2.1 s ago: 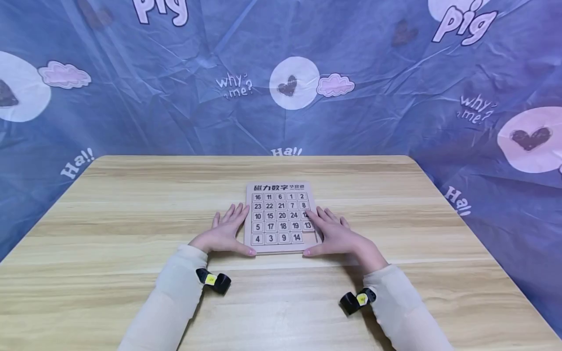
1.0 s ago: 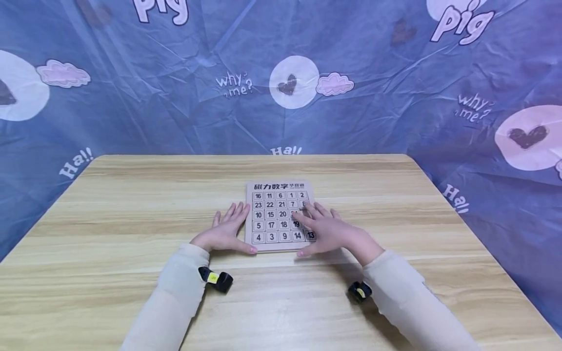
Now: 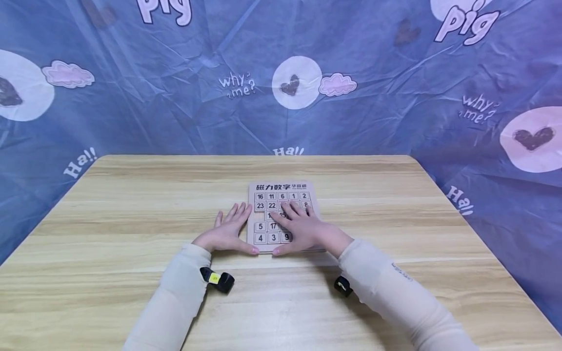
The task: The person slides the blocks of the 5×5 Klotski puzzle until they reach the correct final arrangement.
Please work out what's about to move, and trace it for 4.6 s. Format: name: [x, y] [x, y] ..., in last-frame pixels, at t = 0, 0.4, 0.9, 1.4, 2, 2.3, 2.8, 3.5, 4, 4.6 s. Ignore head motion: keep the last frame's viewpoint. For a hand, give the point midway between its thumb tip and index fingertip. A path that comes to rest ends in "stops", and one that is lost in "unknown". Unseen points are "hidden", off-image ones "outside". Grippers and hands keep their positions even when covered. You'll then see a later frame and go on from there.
number 13 tile: [313, 235] [313, 235] [313, 235] [313, 236] [312, 237] [307, 236] [293, 235] stops
number 12 tile: hidden hidden [310, 225] [310, 225] [310, 225] [310, 225] [310, 225] [311, 231] [304, 235] [304, 235]
number 4 tile: [261, 238] [261, 238] [260, 235] [260, 227] stops
number 3 tile: [274, 238] [274, 238] hidden hidden [273, 238] [268, 238] [260, 237] stops
number 9 tile: [286, 237] hidden hidden hidden [287, 237] [281, 236] [268, 235] stops
number 14 tile: hidden hidden hidden hidden [299, 237] [294, 236] [280, 235] stops

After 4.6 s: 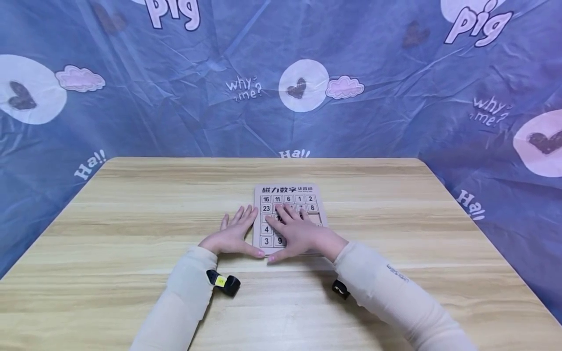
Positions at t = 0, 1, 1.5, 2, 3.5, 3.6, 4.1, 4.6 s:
number 24 tile: hidden [316, 228] [316, 228] [316, 228] [316, 228] [316, 228] [318, 239] [318, 241]
number 20 tile: [308, 219] [308, 219] [308, 219] [308, 219] [308, 219] [308, 219] [315, 230] hidden
number 10 tile: [278, 218] [293, 221] stops
number 5 tile: [267, 218] [279, 219] stops
number 3 tile: [266, 241] [266, 234] stops

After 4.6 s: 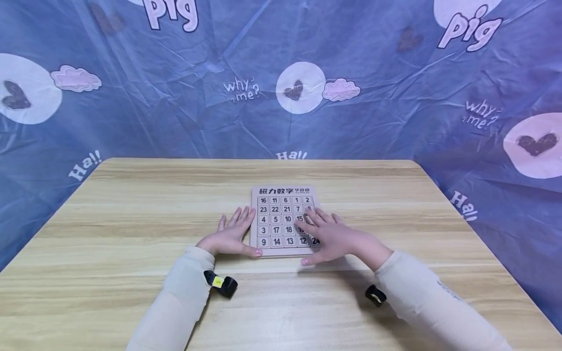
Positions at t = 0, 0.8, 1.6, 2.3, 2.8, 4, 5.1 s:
number 15 tile: [299, 218] [299, 218] [299, 218] [299, 218] [299, 218] [314, 221] hidden
number 5 tile: [276, 219] [284, 220] [298, 222] stops
number 4 tile: [263, 219] [272, 220] stops
number 9 tile: [263, 242] [263, 242] [263, 243] [264, 234] stops
right hand: [304, 242] [277, 238] [270, 265] unknown

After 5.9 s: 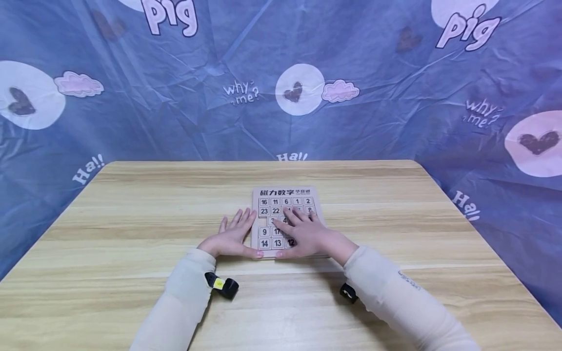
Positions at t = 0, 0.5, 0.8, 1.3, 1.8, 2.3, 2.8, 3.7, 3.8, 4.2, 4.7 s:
number 13 tile: [278, 244] [278, 244] [278, 244] [278, 244] [278, 244] [278, 244] [268, 246] stops
number 12 tile: [291, 244] [291, 244] [291, 244] [291, 244] [291, 244] [291, 244] [282, 246] stops
number 24 tile: [304, 242] [304, 242] [304, 242] [304, 242] [304, 242] [304, 242] [294, 243] stops
number 20 tile: hidden hidden [317, 241] [317, 241] [317, 242] [317, 243] [307, 243] stops
number 15 tile: hidden hidden [315, 231] [315, 231] [315, 231] [315, 231] [315, 231] [314, 232] [314, 232] [317, 243] hidden
number 10 tile: [308, 222] [308, 222] [308, 222] [308, 222] [308, 222] [308, 222] [308, 222] [312, 223] [313, 223] [315, 233] hidden

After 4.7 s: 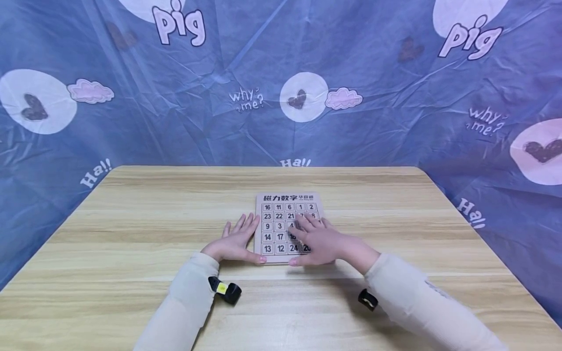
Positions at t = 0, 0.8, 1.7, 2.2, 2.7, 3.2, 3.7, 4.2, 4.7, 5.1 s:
number 13 tile: [268, 249] [268, 249] [267, 249] [267, 237] stops
number 12 tile: [281, 249] [281, 249] [281, 249] [281, 249] [281, 249] [280, 248] [268, 249] stops
number 24 tile: [293, 248] [293, 248] [293, 248] [293, 248] [293, 248] [293, 248] [281, 248] stops
number 20 tile: [306, 248] hidden hidden hidden hidden [306, 248] [294, 248] stops
number 15 tile: hidden hidden hidden hidden hidden [319, 248] [306, 247] stops
number 10 tile: hidden hidden [317, 236] [317, 236] [317, 236] [317, 236] [317, 236] [317, 236] [319, 242] [319, 248]
number 5 tile: [307, 226] [307, 226] [307, 226] [307, 226] [307, 226] [307, 226] [307, 226] [313, 225] [315, 231] [316, 236]
number 3 tile: [279, 226] [284, 227] [293, 227] stops
number 9 tile: [268, 226] [273, 227] [279, 226] stops
right hand: [294, 245] [280, 245] [275, 268] [274, 258] [292, 257] [326, 266] [313, 267] [316, 242] [321, 248] [319, 250]

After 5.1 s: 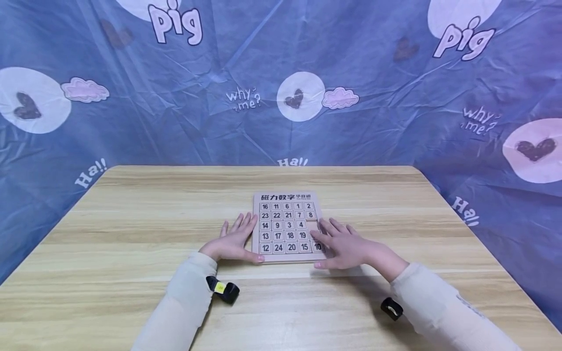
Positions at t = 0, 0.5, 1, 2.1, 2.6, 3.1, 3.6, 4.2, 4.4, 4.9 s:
number 12 tile: [265, 248] [265, 248] [265, 248] [266, 246] [266, 241] [266, 236] stops
number 24 tile: [278, 248] [278, 248] [278, 248] [278, 248] [278, 248] [278, 248] [273, 248] [266, 248] stops
number 20 tile: [292, 247] [292, 247] [292, 247] [292, 247] [292, 247] [292, 247] [286, 247] [279, 248] stops
number 15 tile: [305, 247] [305, 247] [305, 247] [305, 247] [305, 247] [305, 247] [299, 247] [292, 247] stops
number 10 tile: [317, 247] hidden hidden hidden hidden hidden hidden [304, 247] stops
number 4 tile: [301, 224] [301, 224] [301, 224] [301, 224] [301, 224] [301, 224] [301, 224] [301, 224] [301, 224] [317, 228]
number 9 tile: [278, 225] [278, 225] [282, 225] [290, 225] stops
number 14 tile: [265, 225] [265, 225] [270, 225] [278, 225] stops
right hand: [317, 249] [280, 243] [274, 242] [275, 265] unknown

